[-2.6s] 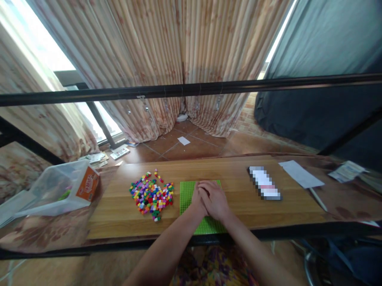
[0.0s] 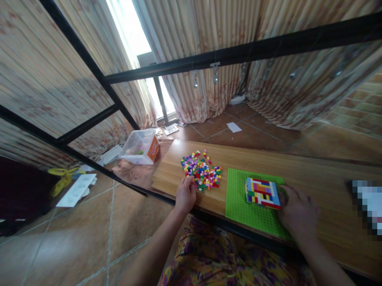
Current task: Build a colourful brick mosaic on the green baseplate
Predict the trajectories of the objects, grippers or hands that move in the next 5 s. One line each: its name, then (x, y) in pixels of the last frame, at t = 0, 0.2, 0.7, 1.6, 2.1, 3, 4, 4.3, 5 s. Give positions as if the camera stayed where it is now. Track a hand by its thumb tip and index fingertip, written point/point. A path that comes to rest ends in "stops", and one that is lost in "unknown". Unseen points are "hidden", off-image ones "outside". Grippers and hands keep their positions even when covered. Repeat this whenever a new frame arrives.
left hand: (192, 185)/(196, 179) (191, 172)/(193, 166) (194, 162)/(196, 163) (250, 176)/(253, 178) (250, 176)/(253, 178) (245, 180)/(249, 178) (195, 179)/(198, 179) (203, 176)/(200, 176) (252, 212)/(246, 207)
right hand: (280, 194)/(280, 187) (280, 194)/(279, 187) (280, 193)/(279, 187) (280, 192)/(278, 186) (280, 192)/(277, 186) (281, 193)/(279, 187) (281, 194)/(280, 187) (280, 194)/(279, 187) (253, 209)/(247, 205)

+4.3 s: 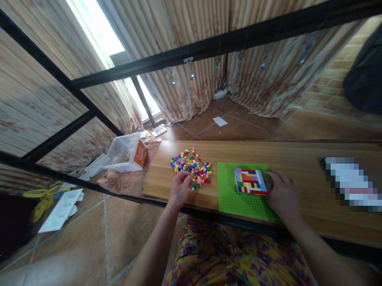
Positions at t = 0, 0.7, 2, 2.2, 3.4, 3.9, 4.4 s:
small orange brick: hidden (237, 197) (243, 188) (234, 190) (233, 194) (232, 196) (196, 202)
left hand: (193, 175)/(190, 175) (242, 204)/(236, 200) (224, 196)/(225, 190) (227, 197)/(226, 190) (232, 199)/(234, 202) (230, 202)/(233, 196) (200, 206)/(199, 203)
right hand: (267, 180)/(265, 174) (242, 200)/(237, 197) (245, 190)/(241, 187) (236, 194)/(231, 190) (236, 196)/(230, 194) (233, 198)/(227, 198) (209, 192)/(203, 193)

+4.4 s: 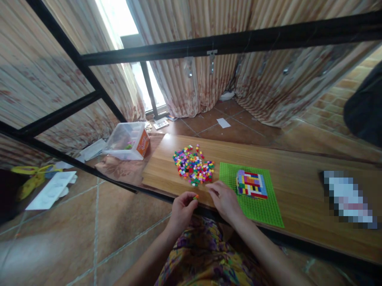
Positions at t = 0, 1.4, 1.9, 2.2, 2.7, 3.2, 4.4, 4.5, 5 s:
small orange brick: (196, 197) (193, 192) (200, 191) (203, 192) (216, 189) (251, 171) (246, 171) stops
left hand: (200, 201)/(199, 199) (196, 196)/(194, 194) (202, 196)/(202, 193) (205, 197)/(206, 194) (219, 194)/(218, 190) (216, 196)/(219, 197) (217, 196)/(220, 198) (217, 197)/(220, 198) (212, 197)/(215, 198)
right hand: (210, 190)/(204, 189) (201, 187)/(198, 190) (201, 190)/(198, 192) (205, 192)/(202, 195) (215, 191)/(213, 192) (254, 171)/(250, 173) (248, 171)/(243, 173) (248, 171)/(243, 173) (252, 184)/(247, 179)

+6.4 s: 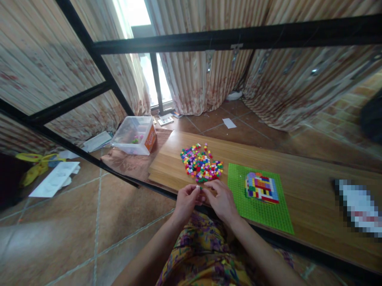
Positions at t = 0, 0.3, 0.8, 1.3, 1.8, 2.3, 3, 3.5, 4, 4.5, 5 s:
small green brick: (202, 181) (202, 180) (233, 183) (275, 187) (260, 168) (258, 171) (258, 171) (258, 171) (258, 168) (253, 172) (256, 172)
small white brick: hidden hidden (202, 181) (208, 176) stops
left hand: (203, 187)/(202, 190) (200, 188)/(199, 189) (201, 183)/(202, 186) (205, 178)/(206, 178) stops
right hand: (205, 188)/(203, 187) (205, 183)/(204, 180) (206, 183)/(204, 182) (277, 189)/(271, 186) (266, 173)/(255, 166) (264, 174)/(256, 163) (263, 173)/(254, 163) (263, 174)/(255, 163) (261, 170)/(252, 166) (254, 173)/(247, 175) (254, 174)/(253, 166)

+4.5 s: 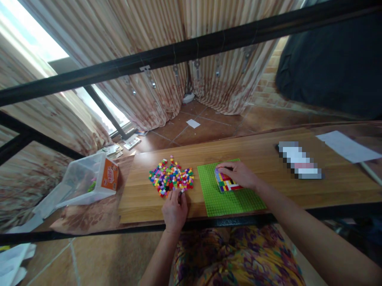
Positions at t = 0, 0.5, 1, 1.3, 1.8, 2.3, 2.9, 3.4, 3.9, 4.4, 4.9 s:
small white brick: (182, 191) (182, 192) (194, 196) (203, 200) (234, 169) (227, 165) (227, 166) stops
left hand: (182, 194)/(183, 192) (181, 194)/(182, 191) (196, 199)/(198, 197) (204, 202)/(207, 200) (191, 197)/(194, 199) (191, 196)/(193, 198) (191, 196)/(194, 198) (191, 197)/(194, 199) (186, 198)/(189, 198) (192, 213)/(196, 215) (194, 214)/(198, 212)
right hand: (219, 169)/(216, 173) (219, 171)/(217, 163) (204, 200)/(198, 196) (204, 201)/(199, 200) (235, 169)/(231, 169) (228, 166)/(226, 168) (228, 167)/(225, 168) (229, 168)/(226, 165) (201, 191)/(197, 190) (186, 194)/(184, 192) (191, 189)/(186, 189)

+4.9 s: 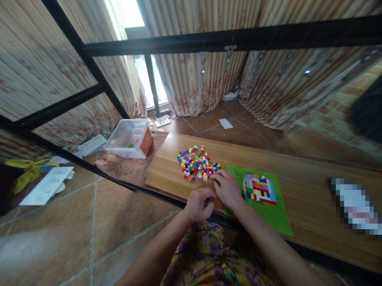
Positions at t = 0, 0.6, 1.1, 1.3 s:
left hand: (211, 203)/(216, 203) (212, 201)/(215, 204) (208, 186)/(208, 185) (211, 186)/(212, 188)
right hand: (214, 181)/(209, 179) (207, 184)/(206, 179) (212, 185)/(211, 179) (210, 190)/(207, 184)

